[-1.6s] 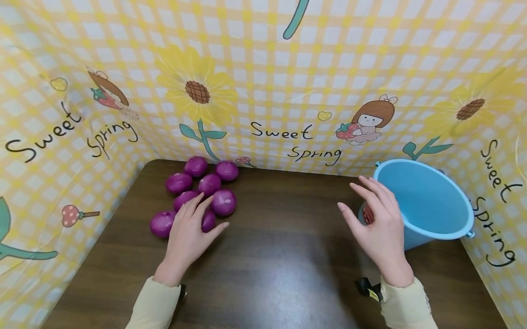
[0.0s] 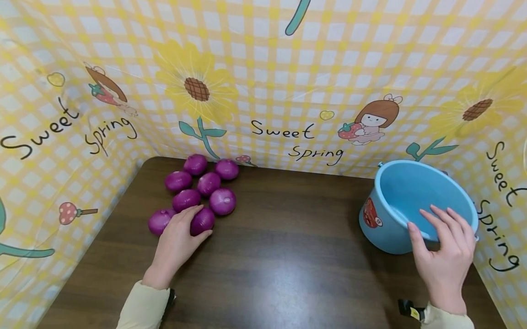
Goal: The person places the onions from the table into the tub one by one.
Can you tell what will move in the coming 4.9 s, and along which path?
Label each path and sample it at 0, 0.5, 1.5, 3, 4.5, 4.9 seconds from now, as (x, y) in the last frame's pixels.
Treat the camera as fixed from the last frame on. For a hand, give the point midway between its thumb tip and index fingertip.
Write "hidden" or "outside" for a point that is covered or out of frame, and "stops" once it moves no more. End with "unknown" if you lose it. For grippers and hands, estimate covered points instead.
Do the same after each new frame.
blue plastic tub: (419, 207) (420, 207) (395, 202) (305, 208) (298, 215) (297, 215)
purple onion: (202, 221) (202, 221) (203, 220) hidden (205, 216) (210, 209)
right hand: (405, 216) (403, 226) (381, 226) (306, 243) (306, 247) (305, 247)

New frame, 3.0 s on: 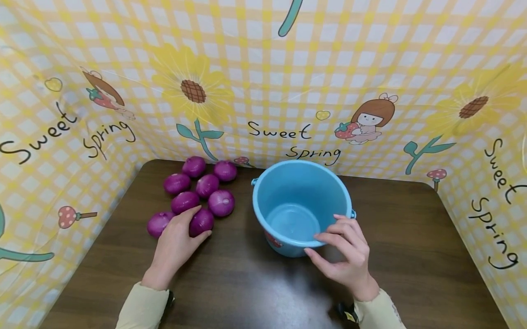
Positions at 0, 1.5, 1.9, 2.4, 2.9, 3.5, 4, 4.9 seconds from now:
blue plastic tub: (301, 208) (293, 215) stops
purple onion: hidden (200, 218) (204, 210) (207, 196) (217, 189) (228, 184) (243, 181) (267, 187)

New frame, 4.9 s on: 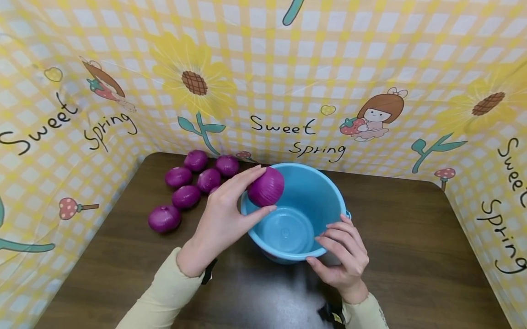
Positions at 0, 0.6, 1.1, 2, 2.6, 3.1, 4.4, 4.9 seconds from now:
purple onion: (266, 186) (268, 189) (275, 237) stops
left hand: (261, 190) (263, 192) (262, 192) (233, 185) (215, 177) (211, 176) (214, 186) (216, 192)

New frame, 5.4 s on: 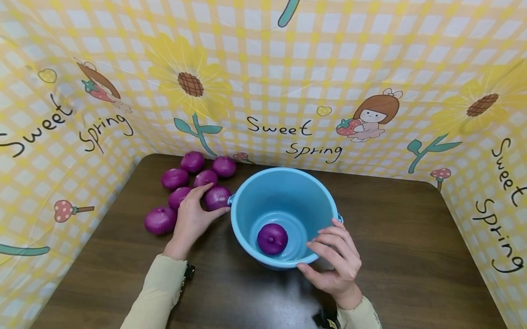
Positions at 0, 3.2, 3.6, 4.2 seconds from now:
purple onion: (217, 199) (217, 194) (217, 190) (215, 185)

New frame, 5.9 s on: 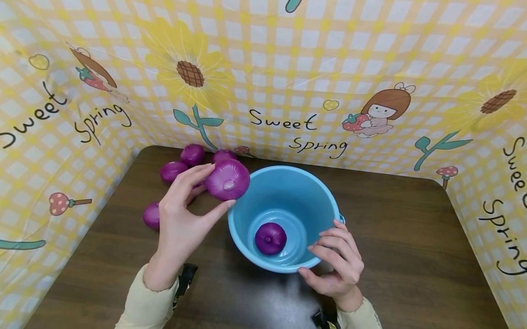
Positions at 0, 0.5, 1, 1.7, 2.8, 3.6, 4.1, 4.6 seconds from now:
purple onion: (228, 180) (243, 185) (255, 189) (268, 193) (295, 232) stops
left hand: (216, 185) (231, 191) (243, 196) (256, 199) (241, 193) (220, 187) (213, 185) (205, 183)

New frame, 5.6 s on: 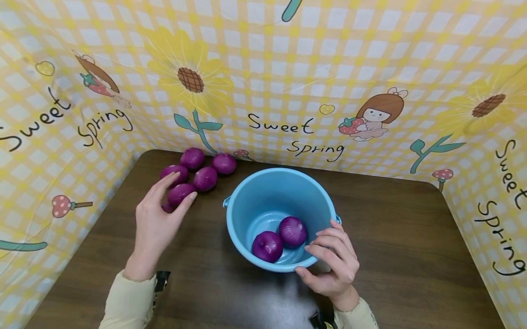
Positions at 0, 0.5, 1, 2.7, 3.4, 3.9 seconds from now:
left hand: (180, 184) (164, 182) (157, 183) (154, 210) stops

